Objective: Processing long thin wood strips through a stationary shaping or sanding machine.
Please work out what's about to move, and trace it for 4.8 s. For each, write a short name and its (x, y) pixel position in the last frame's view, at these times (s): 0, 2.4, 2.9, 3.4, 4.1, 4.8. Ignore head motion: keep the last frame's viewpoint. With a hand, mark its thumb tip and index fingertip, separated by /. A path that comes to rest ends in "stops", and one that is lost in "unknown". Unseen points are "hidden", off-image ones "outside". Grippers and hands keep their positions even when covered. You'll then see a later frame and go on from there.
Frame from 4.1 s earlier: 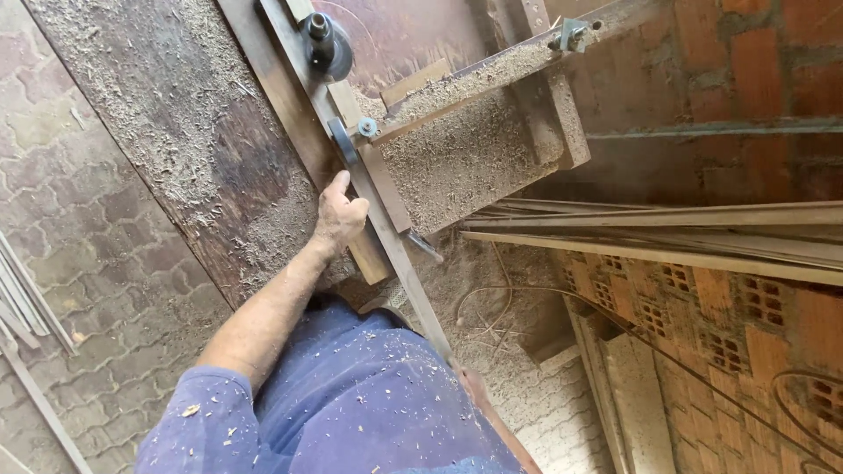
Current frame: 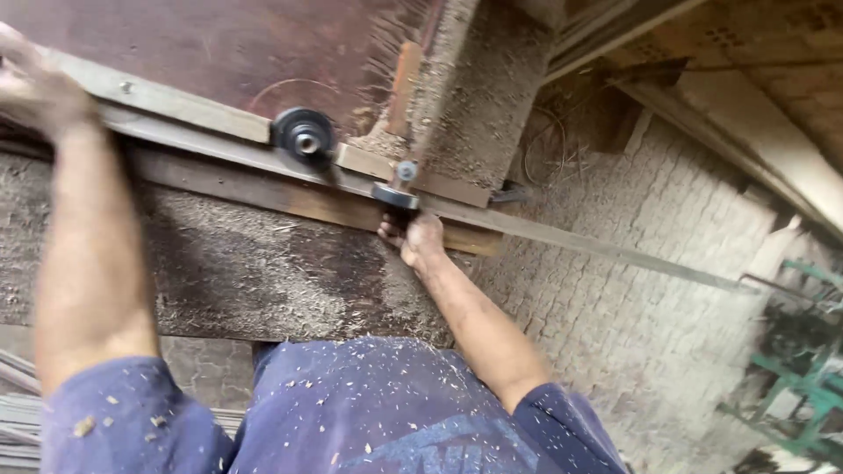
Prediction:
long thin wood strip: (428, 204) (428, 198) (416, 210) (371, 202) (352, 181) (360, 186)
right hand: (417, 206)/(397, 203) (435, 197)/(421, 205) (457, 218)/(450, 225) (430, 209)/(417, 213) (465, 210)/(457, 215) (438, 203)/(429, 206)

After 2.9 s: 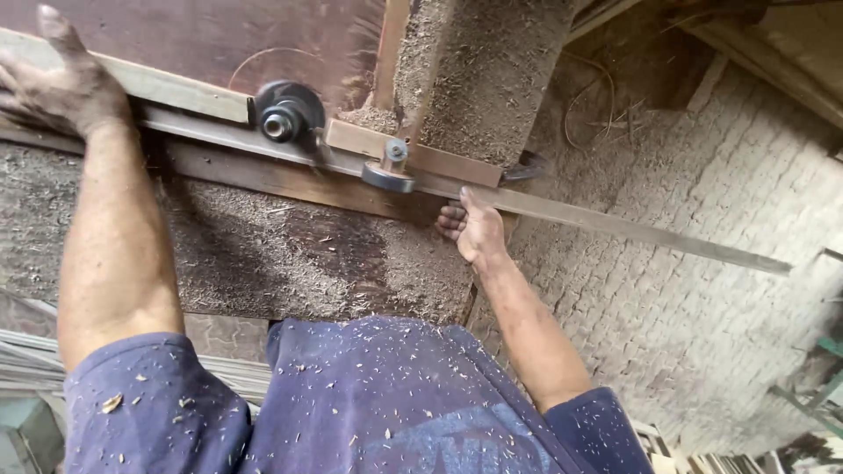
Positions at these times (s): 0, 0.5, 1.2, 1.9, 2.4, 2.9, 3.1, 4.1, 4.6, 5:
long thin wood strip: (421, 183) (379, 174) (351, 153) (359, 158) (372, 162) (370, 154) (356, 145) (344, 142) (348, 147) (345, 141)
left hand: (62, 34)/outside (44, 60)/(46, 57) (88, 8)/(45, 41) (34, 0)/outside (56, 40)/(60, 54) unknown
right hand: (467, 191)/(460, 199) (436, 183)/(424, 186) (476, 182)/(468, 188) (445, 176)/(437, 179) (440, 180)/(422, 178) (435, 179)/(416, 175) (427, 170)/(410, 168) (470, 173)/(459, 182) (450, 172)/(439, 173) (436, 173)/(421, 165)

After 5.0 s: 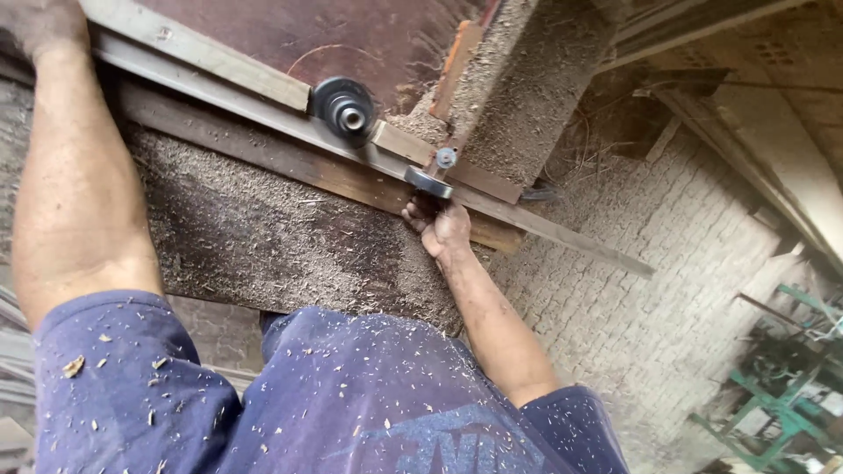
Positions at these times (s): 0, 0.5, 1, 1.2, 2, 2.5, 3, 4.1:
long thin wood strip: (356, 153) (351, 144) (348, 151) (345, 154) (309, 128) (334, 140) (325, 137) (320, 132)
right hand: (440, 195)/(425, 185) (472, 198)/(463, 201) (437, 183)/(425, 184) (431, 189)/(412, 186) (472, 198)/(463, 198) (449, 183)/(441, 183) (432, 185)/(415, 183) (455, 184)/(444, 188)

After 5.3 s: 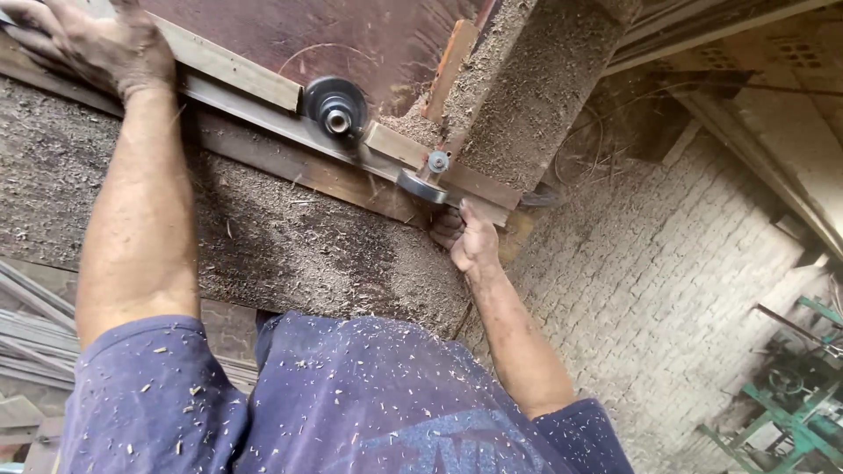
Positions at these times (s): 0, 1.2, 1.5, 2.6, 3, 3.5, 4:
long thin wood strip: (296, 132) (288, 127) (278, 123) (197, 84) (71, 22) outside outside
right hand: (465, 201)/(452, 207) (448, 197)/(434, 193) (435, 200)/(421, 193) (427, 194)/(434, 192) (422, 201)/(428, 194) (217, 71)/(207, 82) (227, 90)/(225, 101)

